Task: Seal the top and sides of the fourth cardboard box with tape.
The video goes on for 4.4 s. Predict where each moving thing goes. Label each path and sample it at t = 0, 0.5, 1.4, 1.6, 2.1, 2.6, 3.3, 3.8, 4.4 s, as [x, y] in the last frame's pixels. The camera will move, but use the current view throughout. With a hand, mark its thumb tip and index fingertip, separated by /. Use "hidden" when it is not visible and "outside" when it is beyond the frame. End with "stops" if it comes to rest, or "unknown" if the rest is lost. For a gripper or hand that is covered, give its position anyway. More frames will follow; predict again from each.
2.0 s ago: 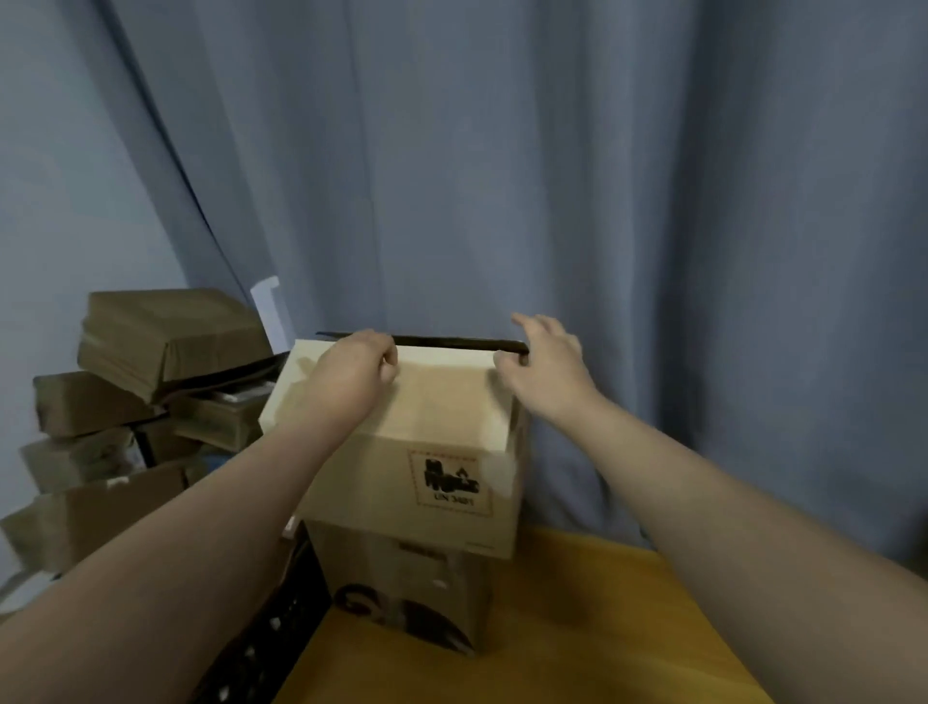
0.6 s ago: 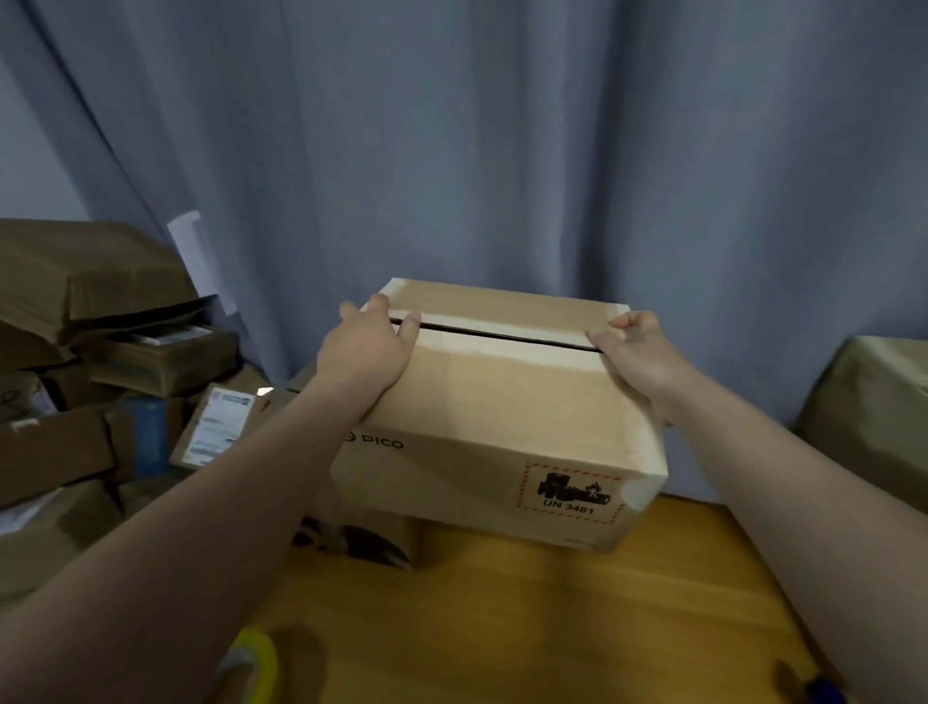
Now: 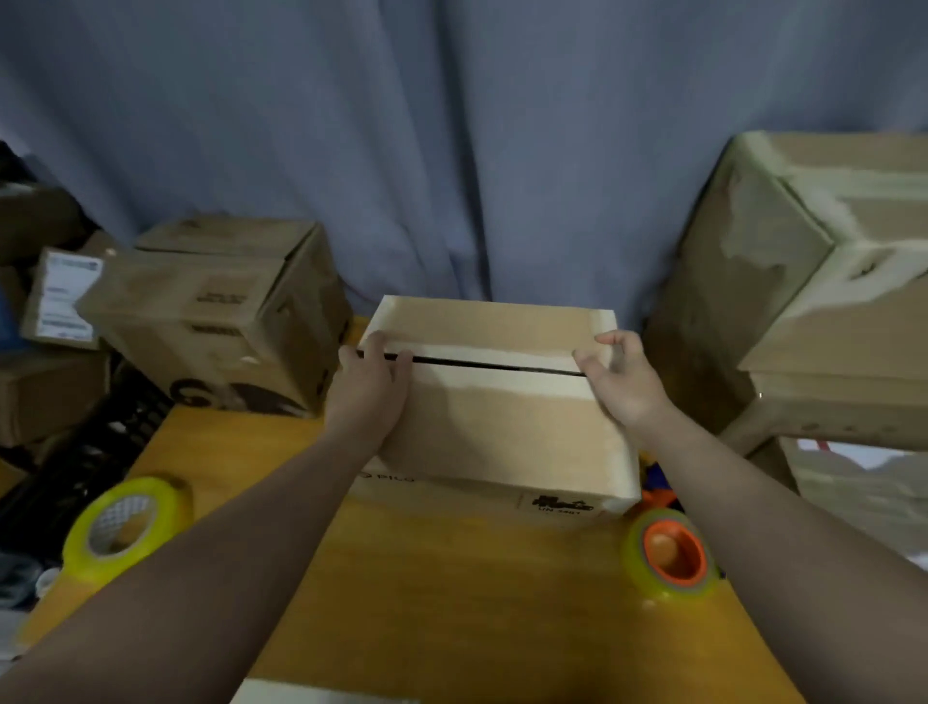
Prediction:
tan PICO cardboard box: [490, 409] [499, 435] [497, 439] [497, 439] [498, 431] [514, 446] stops
blue and orange tape dispenser with yellowish tape roll: [670, 540] [670, 540] [691, 425] [599, 386] [469, 322] [484, 332] [499, 342] [492, 381] [488, 379]
left hand: [404, 346]/[381, 333] [539, 442]/[502, 372] [545, 493]/[530, 390] [510, 477]/[492, 379] [421, 514]/[440, 390] [429, 505]/[450, 394] [468, 439]/[452, 382] [426, 297]/[464, 349] [451, 348]/[451, 358]
right hand: [579, 349]/[597, 340] [621, 389]/[620, 383] [705, 419]/[710, 376] [594, 384]/[603, 358] [466, 298]/[482, 317] [489, 322]/[494, 323] [518, 357]/[516, 276] [520, 390]/[512, 311] [512, 388]/[505, 309]

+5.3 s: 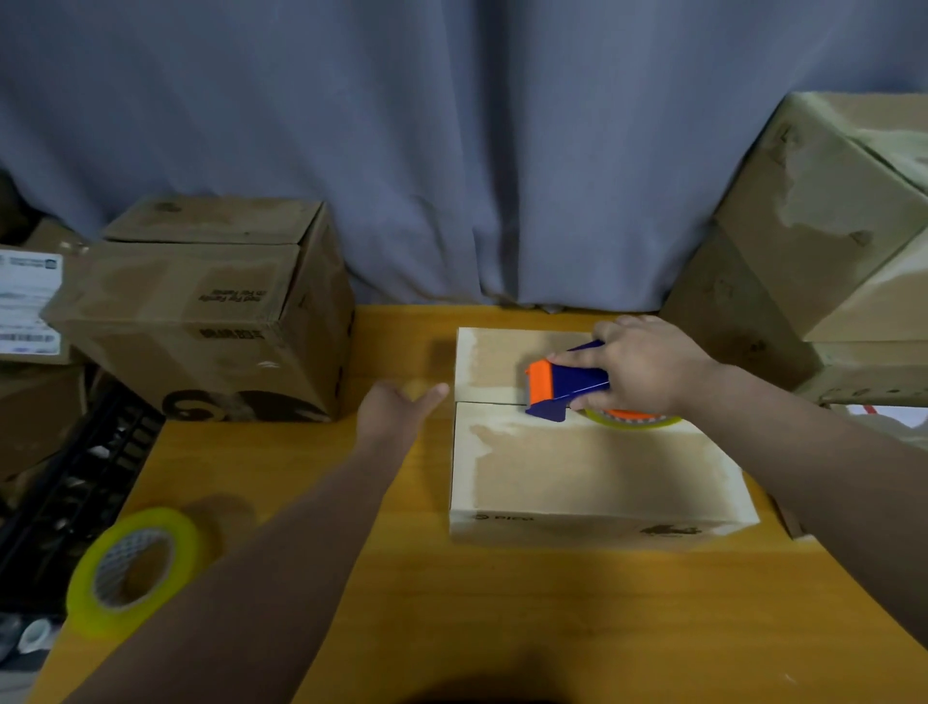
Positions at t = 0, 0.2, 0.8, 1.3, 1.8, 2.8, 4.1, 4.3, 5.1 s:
tan PICO cardboard box: [587, 440] [587, 440] [587, 440] [587, 440] [587, 440] [614, 431] [566, 416] [563, 417] [540, 409]
blue and orange tape dispenser with yellowish tape roll: [602, 390] [599, 391] [593, 389] [595, 391] [597, 392] [622, 373] [649, 379] [642, 381] [622, 372]
left hand: [441, 383]/[409, 405] [439, 385]/[406, 401] [439, 393]/[403, 408] [448, 402]/[386, 390] [419, 381]/[411, 375] [537, 504]/[494, 376] [500, 486]/[483, 359] [523, 418]/[475, 353] [544, 414]/[508, 352]
right hand: [562, 394]/[537, 337] [561, 394]/[537, 337] [556, 394]/[533, 338] [558, 397]/[535, 339] [557, 398]/[536, 340] [571, 355]/[543, 324] [614, 373]/[578, 334] [606, 376]/[574, 337] [584, 366]/[557, 326]

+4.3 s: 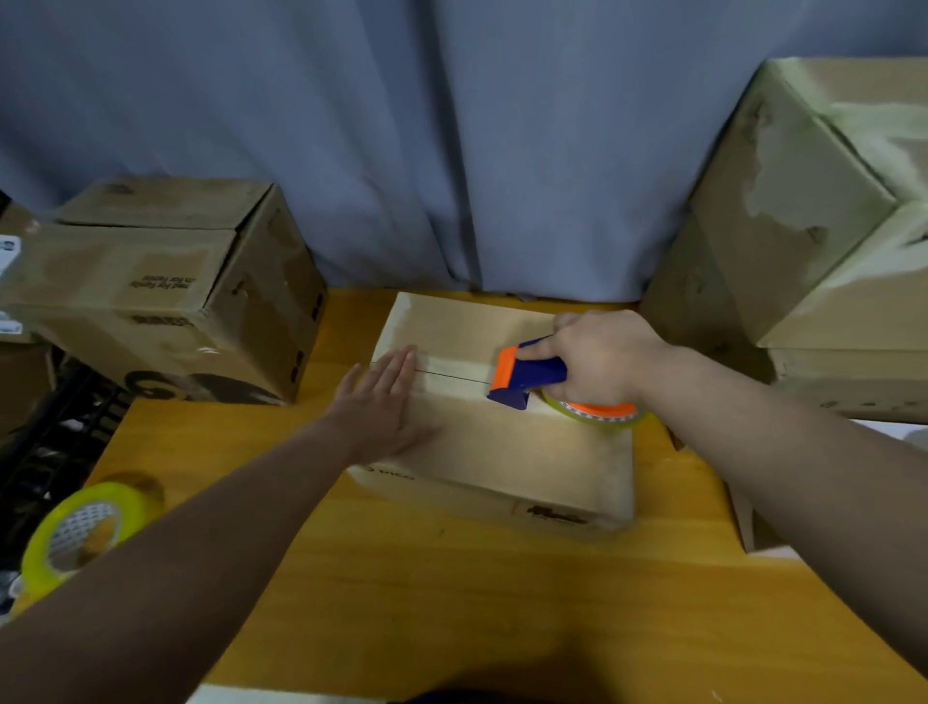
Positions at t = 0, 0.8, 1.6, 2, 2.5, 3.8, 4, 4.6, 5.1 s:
tan PICO cardboard box: [496, 417] [475, 407] [446, 387] [450, 389] [446, 389] [431, 368] [430, 367] [434, 367] [447, 372]
blue and orange tape dispenser with yellowish tape roll: [568, 385] [546, 373] [593, 365] [592, 367] [615, 366] [758, 458] [734, 452] [695, 489] [652, 464]
left hand: [446, 417]/[412, 346] [471, 413]/[445, 345] [497, 392]/[468, 338] [417, 372]/[378, 324] [524, 398]/[497, 344] [538, 393]/[515, 339] [539, 386]/[510, 339] [544, 384]/[510, 338] [539, 404]/[519, 351]
right hand: [529, 378]/[503, 334] [506, 367]/[486, 322] [560, 365]/[530, 321] [553, 371]/[533, 320] [560, 367]/[532, 320] [686, 433]/[664, 368] [670, 433]/[639, 385] [649, 460]/[641, 450] [658, 433]/[667, 440]

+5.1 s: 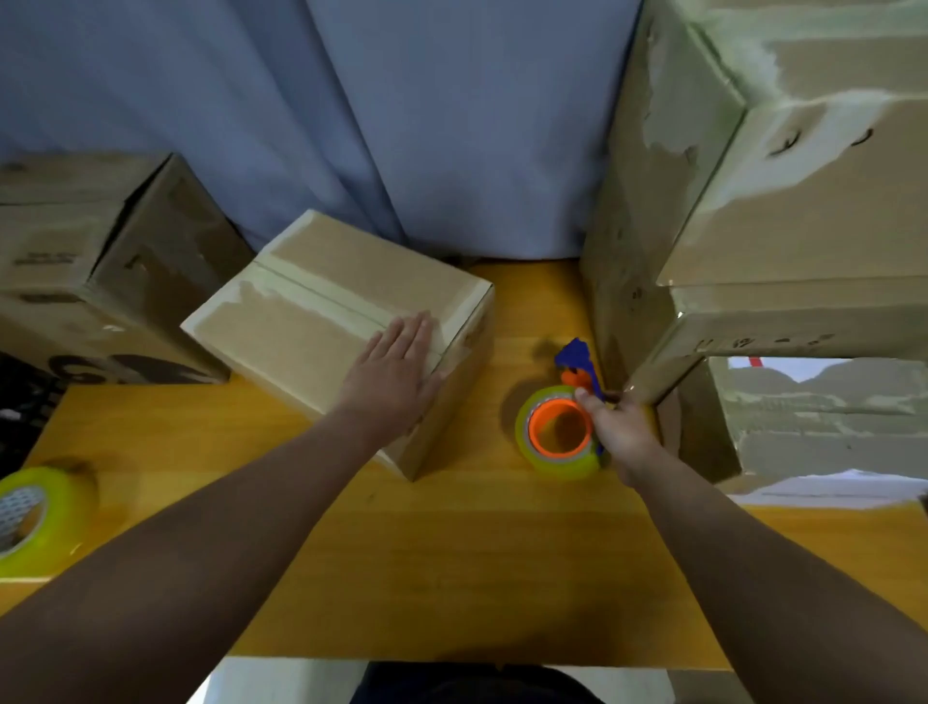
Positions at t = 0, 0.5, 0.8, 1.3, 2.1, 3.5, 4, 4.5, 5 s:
tan PICO cardboard box: [348, 334] [375, 337] [375, 337] [376, 337] [377, 311] [392, 321] [403, 355] [422, 321] [422, 321]
blue and orange tape dispenser with yellowish tape roll: [563, 415] [532, 438] [532, 438] [532, 438] [532, 438] [532, 438] [553, 441] [565, 410] [399, 360]
left hand: [444, 361]/[426, 309] [459, 388]/[442, 330] [456, 387]/[440, 328] [448, 393]/[440, 327] [458, 374]/[438, 325] [427, 403]/[409, 326] [413, 480]/[414, 394] [447, 372]/[433, 319] [327, 298]/[363, 341]
right hand: [577, 385]/[594, 393] [513, 367]/[520, 363] [475, 360]/[474, 364] [473, 412]/[477, 414] [448, 387]/[481, 404] [429, 399]/[428, 343] [580, 446]/[588, 419] [586, 423]/[605, 354] [429, 369]/[449, 297]

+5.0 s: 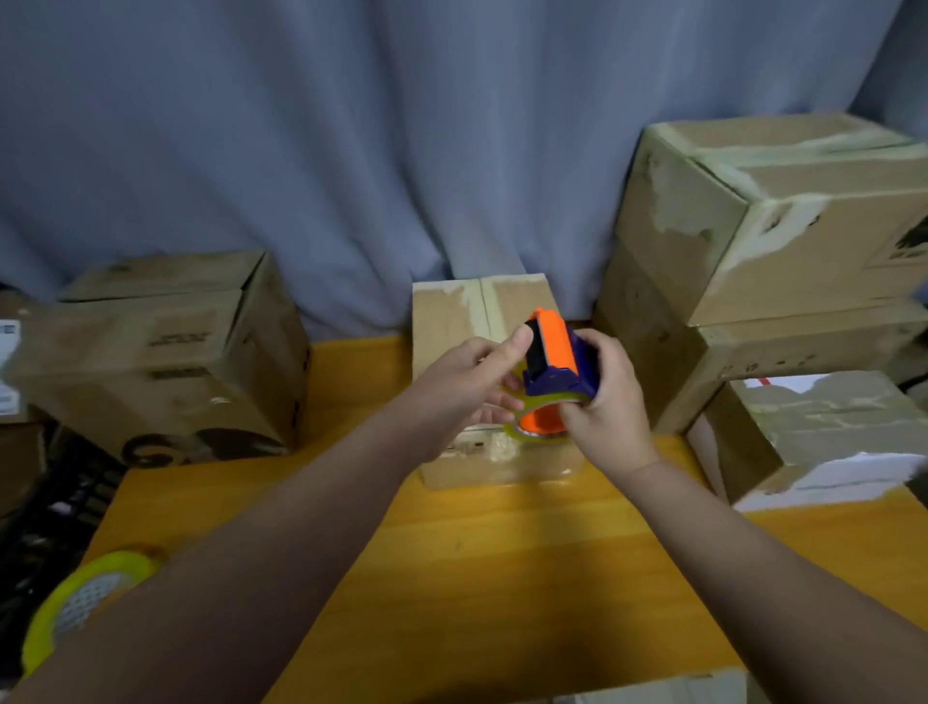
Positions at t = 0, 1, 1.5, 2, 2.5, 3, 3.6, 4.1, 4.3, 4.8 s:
blue and orange tape dispenser with yellowish tape roll: [552, 380] [467, 370] [522, 420] [500, 417] [495, 415] [500, 424] stops
left hand: [529, 330]/[525, 368] [413, 321]/[409, 338] [379, 421]/[376, 439] [381, 416]/[351, 442] [384, 432]/[349, 456] [413, 440]/[383, 469] [391, 417]/[413, 429] [396, 457]/[400, 397] [422, 450]/[439, 386] [434, 444]/[444, 403]
right hand: [555, 393]/[567, 336] [473, 382]/[449, 287] [529, 419]/[469, 380] [509, 415]/[448, 385] [509, 417]/[448, 389] [521, 430]/[455, 393] [515, 430]/[454, 390] stops

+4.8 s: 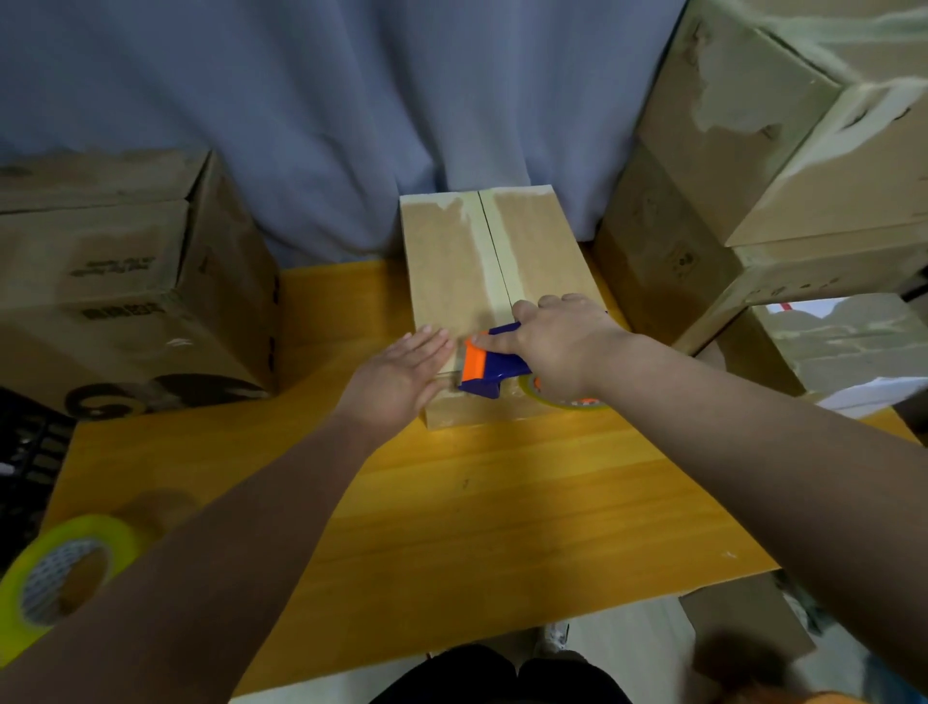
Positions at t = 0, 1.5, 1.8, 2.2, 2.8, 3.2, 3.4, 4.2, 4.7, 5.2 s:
blue and orange tape dispenser with yellowish tape roll: [531, 366] [617, 345] [619, 347] [590, 355] [686, 344] [685, 344] [686, 346] [756, 341] [685, 407] [675, 398]
left hand: [443, 384]/[452, 338] [516, 405]/[504, 330] [533, 393]/[525, 326] [510, 402]/[513, 331] [552, 420]/[543, 332] [587, 404]/[561, 328] [600, 401]/[585, 325] [595, 377]/[596, 319] [573, 390]/[569, 344] [576, 381]/[564, 349]
right hand: [536, 368]/[467, 321] [621, 345]/[555, 315] [624, 346]/[556, 315] [598, 352]/[532, 325] [694, 349]/[620, 310] [689, 345]/[618, 311] [687, 348]/[620, 313] [753, 344]/[688, 322] [680, 394]/[650, 390] [669, 391]/[682, 348]

